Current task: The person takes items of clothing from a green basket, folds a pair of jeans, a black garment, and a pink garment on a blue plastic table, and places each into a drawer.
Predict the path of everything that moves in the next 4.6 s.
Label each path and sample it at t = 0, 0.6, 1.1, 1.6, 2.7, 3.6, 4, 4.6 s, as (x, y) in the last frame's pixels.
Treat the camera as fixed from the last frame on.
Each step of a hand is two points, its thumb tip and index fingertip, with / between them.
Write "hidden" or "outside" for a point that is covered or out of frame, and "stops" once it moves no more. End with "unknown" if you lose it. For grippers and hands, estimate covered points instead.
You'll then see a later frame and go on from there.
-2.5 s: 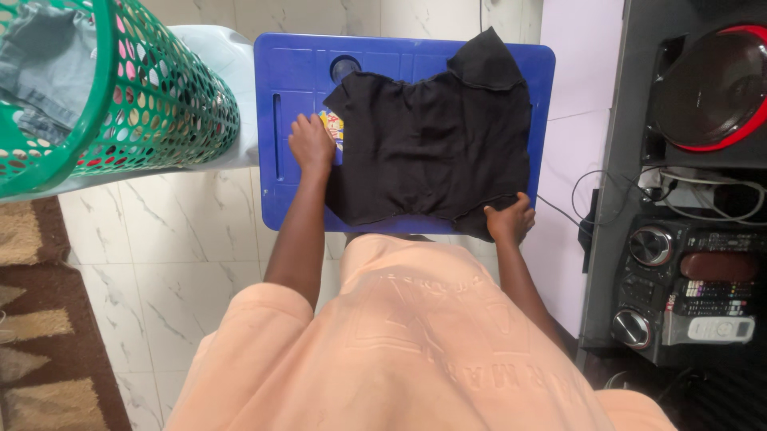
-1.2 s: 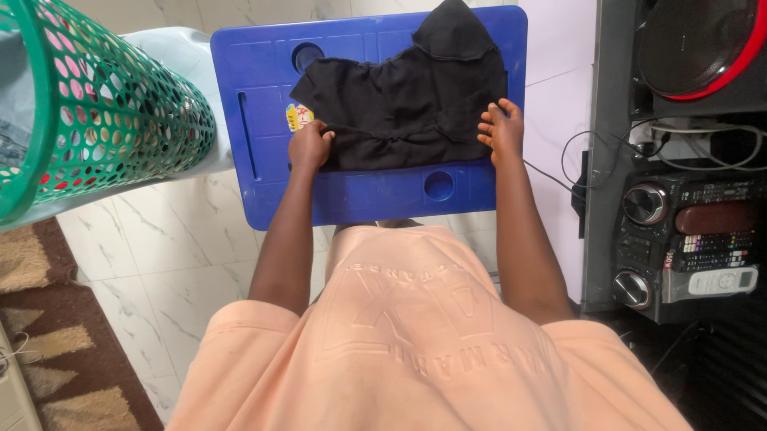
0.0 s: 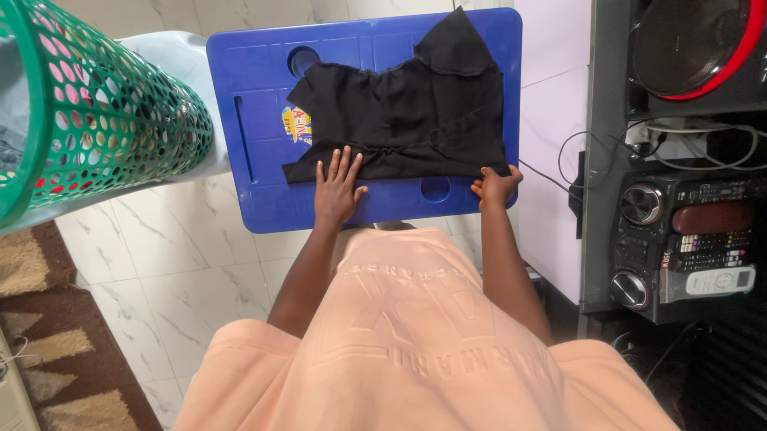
black garment: (401, 120) (398, 117) (400, 123) (393, 136) stops
left hand: (367, 186)/(358, 153) (353, 93)/(354, 57) (346, 87)/(348, 80) (328, 136)/(331, 132) (311, 107)/(291, 101) (407, 168)/(419, 145) (423, 150)/(434, 129) (423, 120)/(419, 106)
right hand: (485, 169)/(508, 166) (448, 72)/(471, 28) (461, 53)/(471, 39) (473, 130)/(476, 123) (486, 96)/(504, 85) (463, 154)/(485, 143) (472, 138)/(475, 135) (469, 110)/(476, 100)

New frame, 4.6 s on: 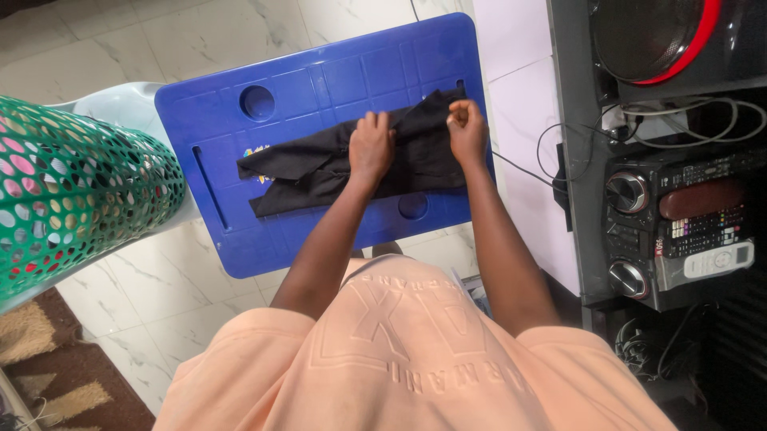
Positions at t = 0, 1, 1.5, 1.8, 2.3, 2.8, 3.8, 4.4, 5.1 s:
black garment: (363, 158) (362, 154) (357, 160) (353, 160) (354, 158) (355, 164) (353, 177) (356, 176) (364, 172)
left hand: (395, 134)/(388, 121) (396, 189)/(404, 171) (394, 132)/(392, 129) (389, 131)/(388, 128) (398, 139)/(391, 120) (357, 190)/(339, 179) (270, 214)/(248, 237) (280, 216)/(244, 225) (300, 200)/(300, 212)
right hand: (444, 115)/(450, 104) (472, 166)/(464, 159) (441, 115)/(453, 105) (441, 121)/(450, 118) (449, 138)/(463, 124) (451, 166)/(452, 161) (306, 195)/(294, 166) (399, 164)/(434, 141) (310, 172)/(298, 140)

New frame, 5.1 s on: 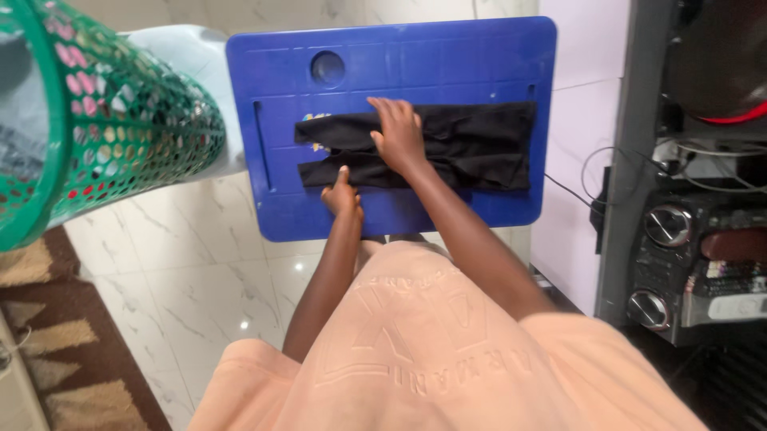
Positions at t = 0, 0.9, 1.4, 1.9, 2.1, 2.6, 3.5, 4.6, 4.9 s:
black garment: (422, 147) (464, 148) (477, 148) (474, 150) (475, 145) (474, 145) (461, 147) (445, 145) (445, 147)
left hand: (345, 167)/(341, 180) (445, 182)/(448, 188) (449, 172)/(456, 179) (418, 162)/(409, 166) (426, 165)/(415, 162) (429, 170)/(423, 180) (421, 131)/(405, 140) (383, 146)/(412, 140) (412, 131)/(415, 119)
right hand: (373, 136)/(372, 99) (450, 124)/(446, 118) (457, 125)/(454, 118) (436, 125)/(441, 107) (429, 111)/(433, 99) (423, 99)/(429, 89) (390, 182)/(431, 155) (418, 196)/(428, 173) (454, 178)/(467, 165)

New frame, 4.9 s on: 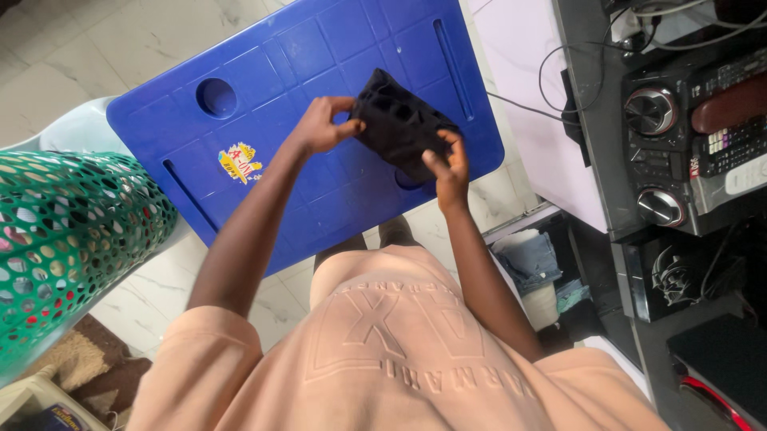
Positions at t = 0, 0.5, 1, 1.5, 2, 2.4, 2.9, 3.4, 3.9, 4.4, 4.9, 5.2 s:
black garment: (404, 125) (408, 118) (406, 117) (391, 100) (391, 99) (386, 94) (391, 93) (388, 97) (376, 124) (380, 194) (473, 276) (544, 308)
left hand: (361, 125)/(360, 108) (375, 84)/(364, 90) (397, 93)/(367, 73) (336, 133)/(354, 113) (397, 134)/(402, 146) (393, 126)/(400, 125) (353, 103)/(348, 123) (346, 116)/(315, 111) (353, 117)/(336, 119) (357, 182)/(338, 157) (459, 269)/(444, 243) (535, 302)/(522, 284)
right hand: (426, 153)/(436, 132) (439, 130)/(455, 116) (426, 121)/(437, 114) (441, 146)/(424, 128) (421, 128)/(412, 116) (422, 129)/(413, 116) (419, 134)/(409, 118) (416, 119)/(431, 109) (392, 130)/(406, 118) (408, 209)/(417, 189) (489, 289)/(500, 270) (556, 320)/(563, 305)

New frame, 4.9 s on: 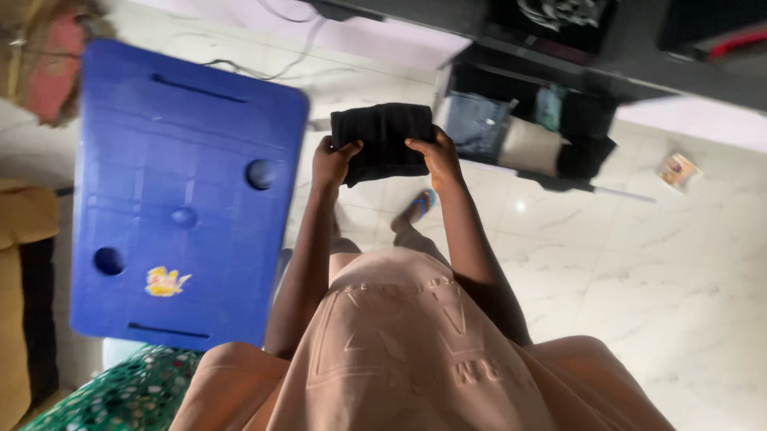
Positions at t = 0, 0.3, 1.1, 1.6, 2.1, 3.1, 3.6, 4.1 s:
black garment: (382, 142) (476, 119) (600, 58) (578, 60) (565, 65) (553, 85) hidden hidden
left hand: (358, 144)/(347, 143) (455, 120)/(441, 121) (576, 70)/(556, 73) (559, 69)/(539, 67) (564, 80)/(570, 56) (507, 117)/(495, 88) (451, 173)/(422, 147) (361, 263)/(325, 262)
right hand: (408, 142)/(413, 128) (504, 118)/(507, 107) (630, 54)/(635, 39) (598, 55)/(608, 41) (580, 74)/(572, 44) (563, 111)/(567, 70) (519, 124)/(526, 70) (397, 200)/(371, 157)

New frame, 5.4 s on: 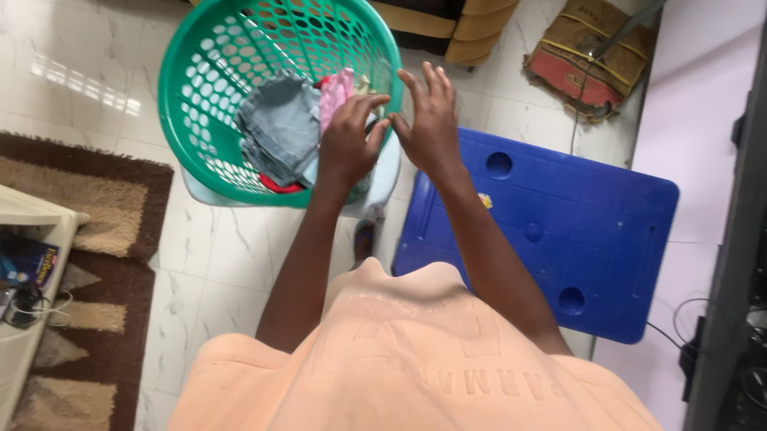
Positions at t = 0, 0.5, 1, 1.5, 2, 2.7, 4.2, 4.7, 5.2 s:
pink garment: (337, 93) (331, 82) (343, 98) (328, 98) (468, 151) (584, 262) (615, 259) (665, 229) (572, 246)
left hand: (386, 122)/(386, 98) (316, 109)/(305, 86) (325, 119)/(314, 96) (343, 114)/(338, 72) (458, 173)/(467, 122) (561, 260)/(552, 226) (549, 209)/(544, 205) (554, 212)/(567, 206) (501, 291)/(506, 278)
right hand: (392, 118)/(404, 71) (330, 108)/(329, 70) (336, 114)/(346, 110) (329, 91)/(326, 84) (487, 155)/(486, 140) (602, 252)/(603, 236) (687, 256)/(692, 248) (733, 263)/(734, 256) (607, 312)/(600, 307)

